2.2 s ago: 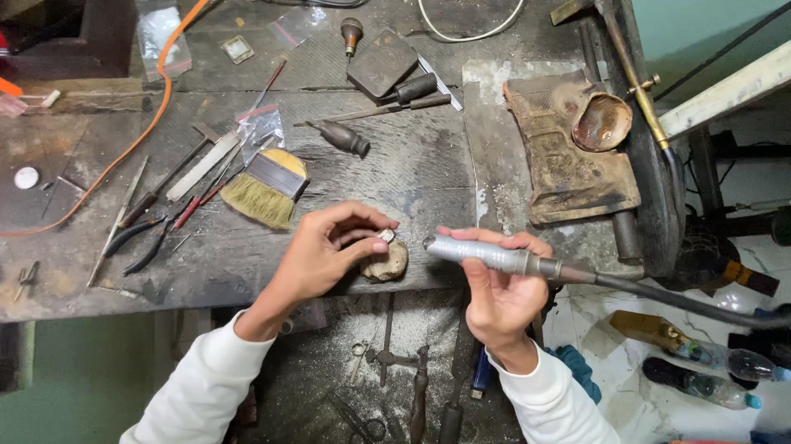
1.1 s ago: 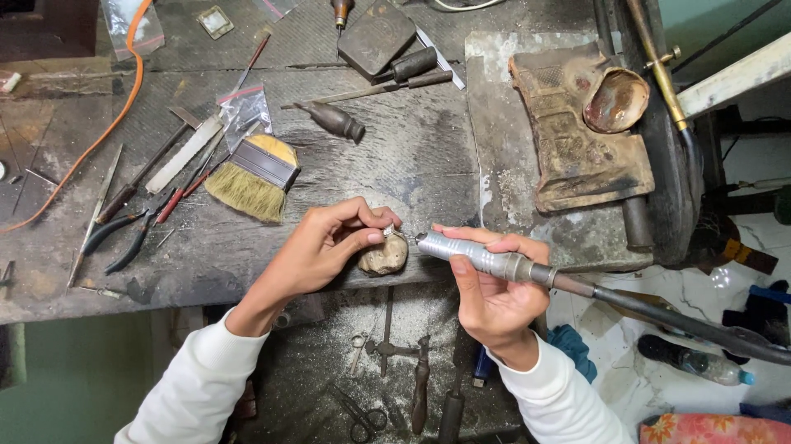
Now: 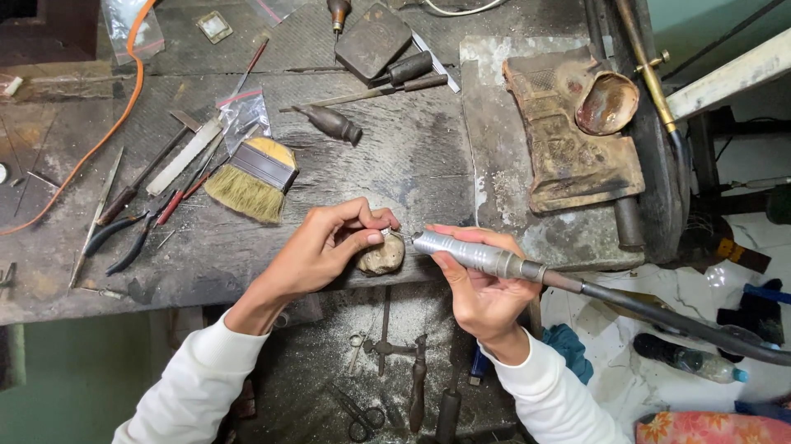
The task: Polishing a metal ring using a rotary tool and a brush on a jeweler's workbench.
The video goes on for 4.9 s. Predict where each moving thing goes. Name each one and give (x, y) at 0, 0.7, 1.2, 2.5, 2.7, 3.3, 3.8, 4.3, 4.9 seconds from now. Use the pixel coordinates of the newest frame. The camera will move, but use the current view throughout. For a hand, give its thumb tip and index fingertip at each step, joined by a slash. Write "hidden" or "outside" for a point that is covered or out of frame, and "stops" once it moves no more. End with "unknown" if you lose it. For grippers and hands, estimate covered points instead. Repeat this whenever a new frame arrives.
silver ring: (384, 232) (385, 233) (385, 231) (386, 232) (385, 233) (385, 234) (386, 231) (374, 221) (369, 223)
silver rotary tool handpiece: (477, 257) (479, 253) (503, 253) (482, 254) (480, 248) (478, 251) (508, 251) (505, 246) (505, 245)
left hand: (385, 238)/(379, 240) (384, 236)/(377, 240) (377, 235)/(382, 231) (383, 238)/(382, 235) (385, 238)/(382, 239) (386, 238)/(383, 240) (379, 236)/(384, 231) (368, 220)/(378, 207) (360, 211)/(377, 213)
right hand: (434, 255)/(455, 239) (432, 251)/(452, 235) (469, 253)/(525, 236) (448, 253)/(483, 243) (441, 248)/(475, 236) (432, 251)/(461, 235) (472, 244)/(509, 237) (473, 239)/(516, 233) (472, 238)/(516, 232)

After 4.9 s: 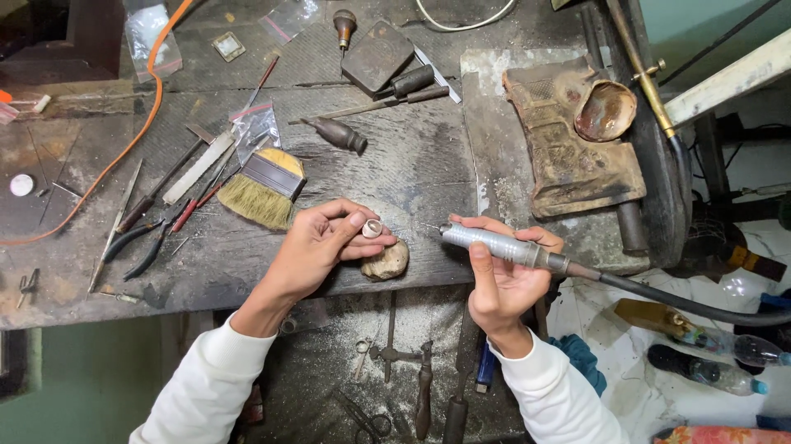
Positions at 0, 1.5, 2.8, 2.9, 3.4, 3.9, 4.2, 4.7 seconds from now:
silver ring: (372, 228) (388, 235) stops
silver rotary tool handpiece: (503, 247) (479, 253) (478, 253) (477, 252) (473, 249) stops
left hand: (363, 217)/(380, 218) (381, 239)/(385, 235) stops
right hand: (471, 241)/(514, 235) (445, 254)/(488, 247) (442, 253)/(483, 247) (440, 250)/(475, 241) (429, 251)/(459, 236) (425, 248)/(454, 235) (423, 247)/(448, 233) (422, 247)/(446, 231)

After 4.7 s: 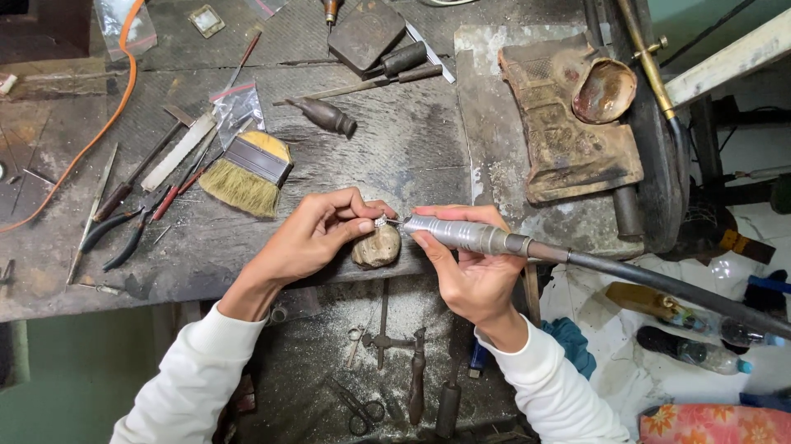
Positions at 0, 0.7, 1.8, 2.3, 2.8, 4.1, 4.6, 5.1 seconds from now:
silver ring: (379, 222) (380, 220) (332, 224) (334, 223) stops
silver rotary tool handpiece: (466, 234) (519, 232) (504, 227) (504, 227) (505, 227) (467, 258) (478, 249) (484, 234)
flat pale sharpening stone: (178, 150) (178, 150) (178, 150) (178, 150) (187, 147) (326, 225) (180, 149) (173, 158)
left hand: (375, 223)/(374, 226) (371, 223)/(378, 217) (326, 233)/(333, 210) (365, 343)/(347, 352) (185, 185)/(167, 162) (306, 251)/(315, 238) (161, 171)/(163, 154) (338, 231)/(350, 215)
right hand: (413, 234)/(439, 218) (478, 222)/(525, 213) (466, 223)/(522, 211) (473, 226)/(521, 219) (468, 224)/(520, 208) (435, 268)/(478, 243) (457, 255)/(497, 242) (466, 245)/(510, 217)

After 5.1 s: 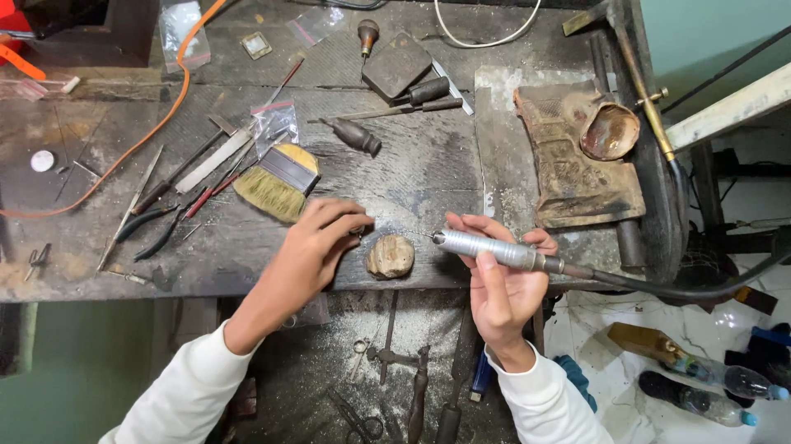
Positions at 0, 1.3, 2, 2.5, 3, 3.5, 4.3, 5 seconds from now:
silver ring: (360, 229) (396, 236) stops
silver rotary tool handpiece: (496, 250) (496, 254) (488, 256) (484, 254) (483, 254) (483, 255) (494, 259) (485, 264)
left hand: (358, 240)/(370, 225) (390, 238)/(397, 233) stops
right hand: (479, 259)/(521, 236) (469, 249)/(502, 247) (461, 250)/(492, 245) (450, 253)/(471, 239) (444, 252)/(466, 240) (439, 253)/(460, 240) (453, 251)/(477, 240) (447, 259)/(489, 250)

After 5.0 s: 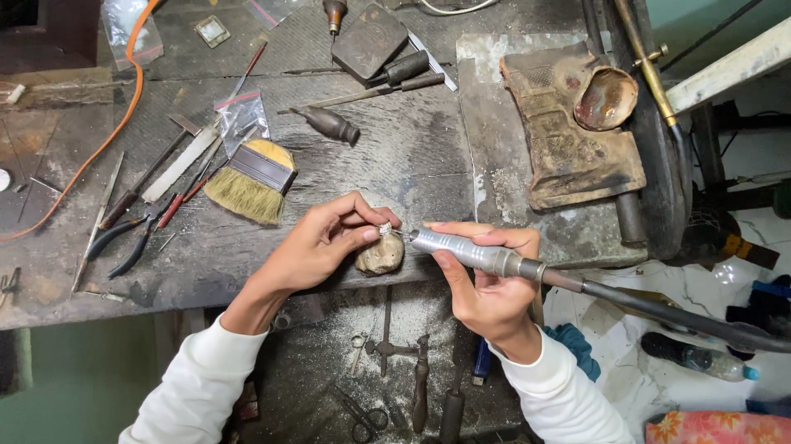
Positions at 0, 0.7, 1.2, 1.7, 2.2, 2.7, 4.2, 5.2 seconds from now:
silver rotary tool handpiece: (476, 255) (474, 254) (471, 249) (474, 248) (499, 237) (486, 249) (475, 244) (506, 236)
right hand: (436, 253)/(479, 241) (425, 249)/(468, 242) (420, 246)/(450, 234) (417, 244)/(446, 233) (463, 235)/(527, 204) (446, 242)/(486, 236) (421, 243)/(448, 227) (467, 227)/(514, 220)

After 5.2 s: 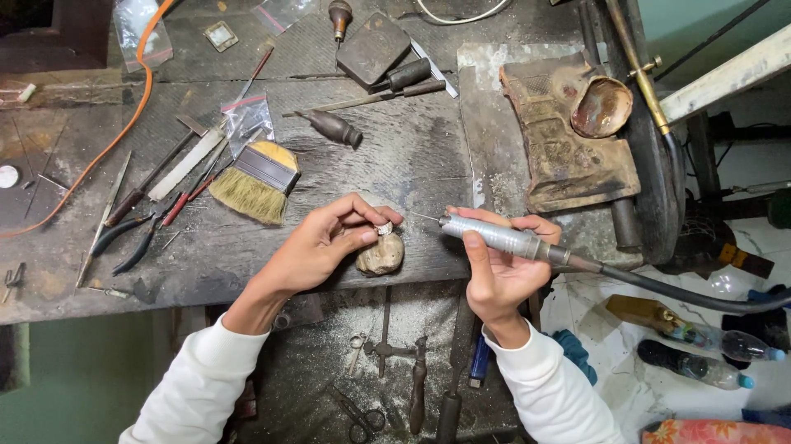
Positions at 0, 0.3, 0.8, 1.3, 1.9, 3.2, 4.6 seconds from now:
silver ring: (384, 229) (379, 222) (363, 208) (358, 202) (350, 201) (294, 333) (349, 354)
silver rotary tool handpiece: (503, 239) (502, 239) (500, 237) (500, 236) (544, 205) (564, 155) (564, 155)
wide brush with yellow handle: (256, 181) (256, 181) (256, 181) (256, 181) (256, 181) (227, 210) (424, 131)
left hand: (374, 234)/(382, 225) (374, 236)/(372, 212) (358, 212)/(351, 192) (342, 195)/(351, 190) (353, 211)/(344, 192) (306, 349)/(288, 317) (360, 389)/(358, 352)
right hand: (465, 230)/(511, 224) (464, 231)/(511, 220) (464, 230)/(511, 218) (465, 229)/(511, 219) (528, 202)/(564, 195) (250, 219)/(243, 198) (454, 136)/(436, 122)

